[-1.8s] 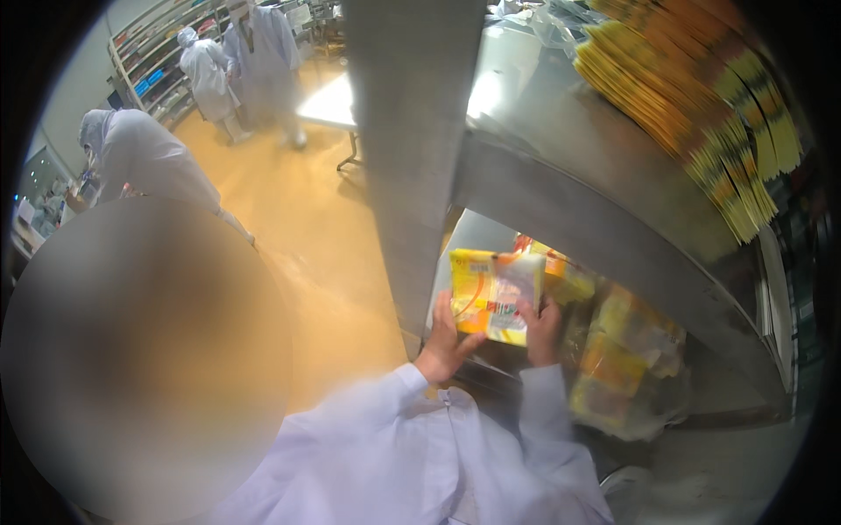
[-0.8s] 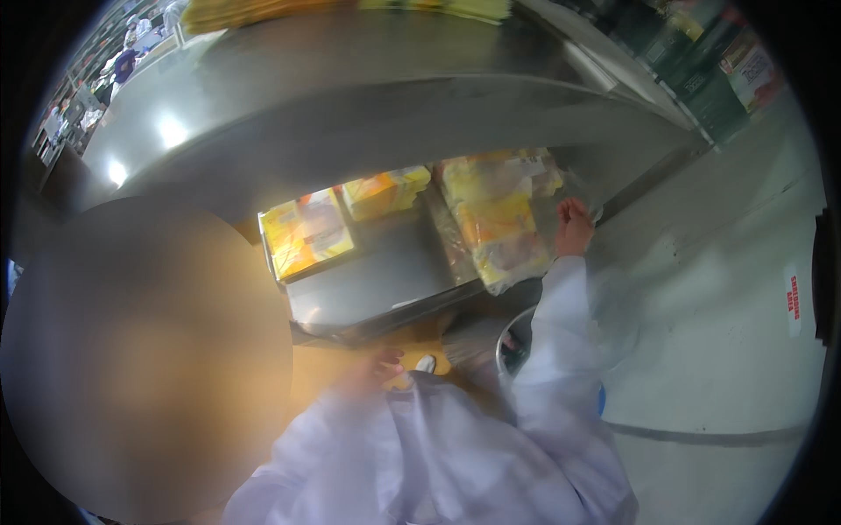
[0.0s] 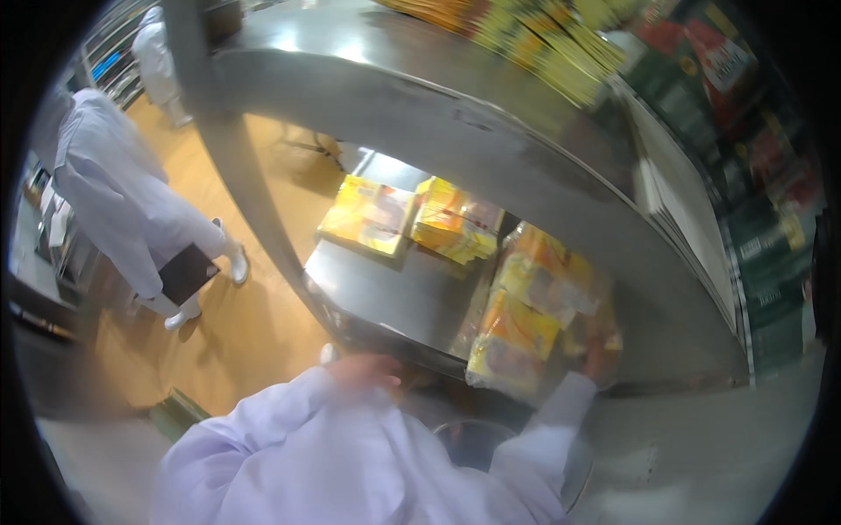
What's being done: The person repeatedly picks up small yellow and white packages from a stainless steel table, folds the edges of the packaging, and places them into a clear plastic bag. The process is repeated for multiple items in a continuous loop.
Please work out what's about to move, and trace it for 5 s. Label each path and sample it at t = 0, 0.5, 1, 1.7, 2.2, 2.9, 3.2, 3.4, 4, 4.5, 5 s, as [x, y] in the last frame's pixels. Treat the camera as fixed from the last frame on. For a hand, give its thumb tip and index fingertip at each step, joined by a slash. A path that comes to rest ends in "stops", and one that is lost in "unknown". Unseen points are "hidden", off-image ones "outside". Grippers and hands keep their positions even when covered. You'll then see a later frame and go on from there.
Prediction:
stack of yellow and white pouches: [591, 335] [633, 381] [434, 277] [406, 278] [416, 282] [417, 283] [414, 289] [412, 289] [416, 284] [412, 303] [406, 302]
left hand: [397, 382]/[395, 366] [443, 375]/[454, 352] [408, 283]/[387, 247] [370, 288]/[369, 259] [386, 282]/[382, 261] [376, 285]/[377, 260] [376, 293]/[382, 265] [374, 286]/[374, 256] [374, 283]/[373, 262] [402, 303]/[411, 276] [417, 308]/[427, 283]
right hand: [601, 330]/[609, 332] [643, 396]/[656, 395] [439, 303]/[468, 298] [406, 300]/[441, 290] [433, 301]/[446, 291] [430, 312]/[433, 305] [426, 315]/[433, 307] [423, 320]/[432, 309] [430, 322]/[437, 314] [439, 314]/[467, 288] [428, 326]/[428, 304]

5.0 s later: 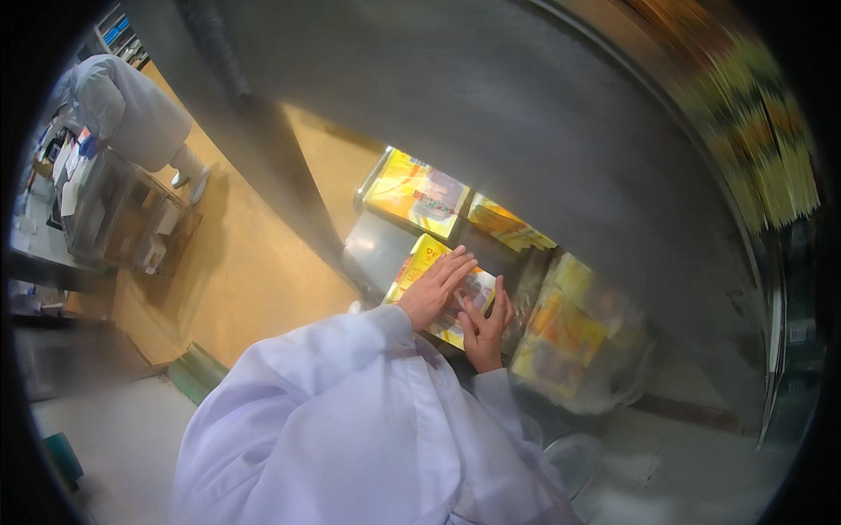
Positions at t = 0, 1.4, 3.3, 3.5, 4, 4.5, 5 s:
left hand: [454, 299]/[468, 274] [447, 303]/[452, 291] [446, 304]/[451, 291] [446, 304]/[450, 293] [444, 303]/[453, 289] [445, 307]/[449, 297] [443, 303]/[452, 287]
right hand: [464, 318]/[466, 295] [486, 315]/[483, 291] [473, 332]/[468, 302] [476, 321]/[474, 296] [470, 334]/[463, 305] [483, 318]/[474, 294] [470, 331]/[462, 302]

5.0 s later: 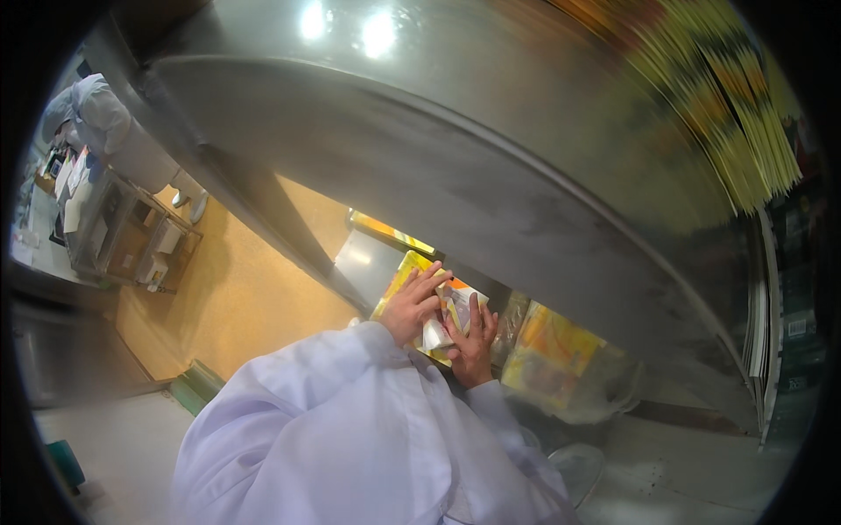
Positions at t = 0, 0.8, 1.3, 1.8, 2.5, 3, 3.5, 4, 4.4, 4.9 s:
right hand: [458, 344]/[452, 316] [465, 341]/[460, 312] [466, 335]/[462, 309] [454, 345]/[452, 312] [478, 329]/[478, 301] [474, 328]/[476, 302] [469, 327]/[473, 304] [453, 345]/[446, 315] [453, 349]/[447, 318] [469, 335]/[466, 308]

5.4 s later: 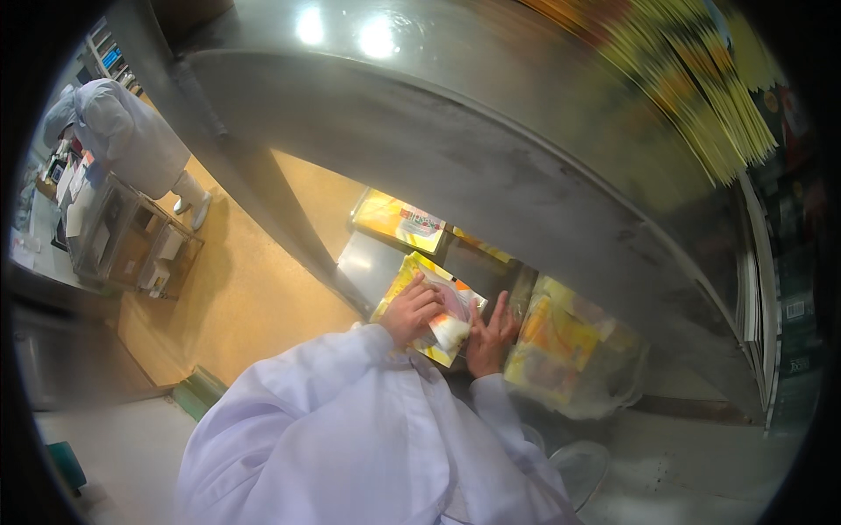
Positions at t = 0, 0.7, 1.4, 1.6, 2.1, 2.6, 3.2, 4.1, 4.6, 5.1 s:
left hand: [435, 320]/[436, 311] [432, 320]/[438, 313] [440, 326]/[446, 295] [432, 328]/[441, 305] [429, 331]/[440, 310] [429, 329]/[441, 307] [430, 328]/[442, 306] [431, 320]/[443, 301] [428, 322]/[439, 306] [430, 328]/[438, 310]
right hand: [471, 329]/[472, 304] [453, 348]/[446, 316] [448, 337]/[449, 313] [468, 324]/[470, 302] [457, 325]/[467, 305] [460, 321]/[471, 302] [462, 320]/[471, 304] [441, 341]/[450, 313] [448, 337]/[454, 310] [467, 324]/[481, 302]

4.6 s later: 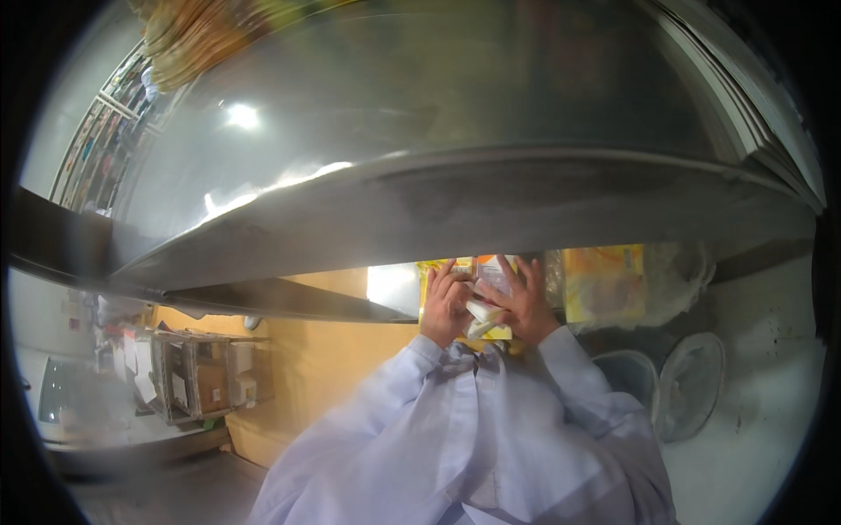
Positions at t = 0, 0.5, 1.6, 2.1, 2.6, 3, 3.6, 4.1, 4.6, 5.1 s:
stack of yellow and white pouches: [468, 298] [468, 304] [468, 306] [468, 306] [467, 309] stops
right hand: [495, 310]/[488, 282] [509, 288]/[511, 260] [500, 305]/[497, 276] [502, 300]/[504, 272] [493, 313]/[491, 285] [494, 317]/[492, 289] [503, 300]/[504, 277] [499, 304]/[502, 285] [513, 293]/[509, 291] [489, 315]/[484, 315]

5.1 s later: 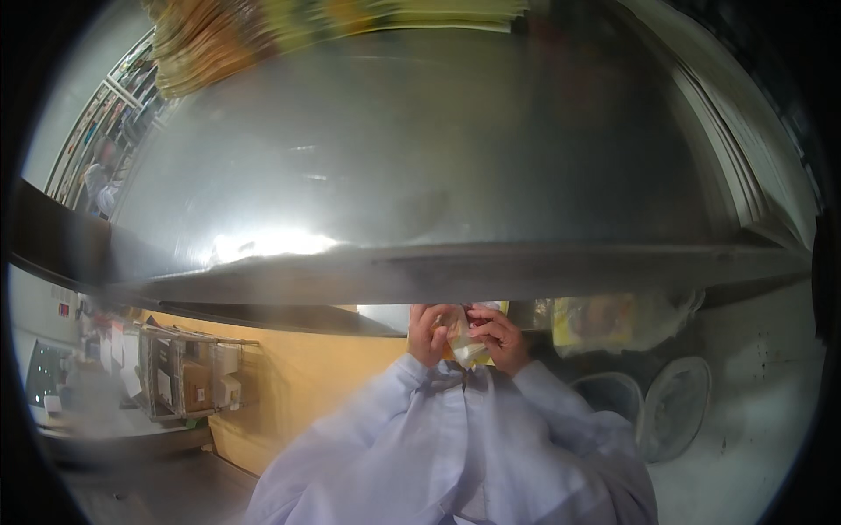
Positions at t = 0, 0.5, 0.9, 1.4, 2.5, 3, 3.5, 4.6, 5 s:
stack of yellow and white pouches: [457, 332] [458, 321] [454, 339] [456, 354] stops
left hand: [445, 324]/[449, 310] [476, 310]/[465, 310] [484, 323]/[474, 310] [472, 333]/[468, 314] stops
right hand: [476, 334]/[472, 334] [477, 351]/[473, 349] [500, 315]/[508, 297] [500, 332]/[499, 318] [480, 346]/[486, 315] [494, 334]/[505, 306] [490, 336]/[502, 313] [488, 344]/[500, 317] [481, 353]/[494, 322]

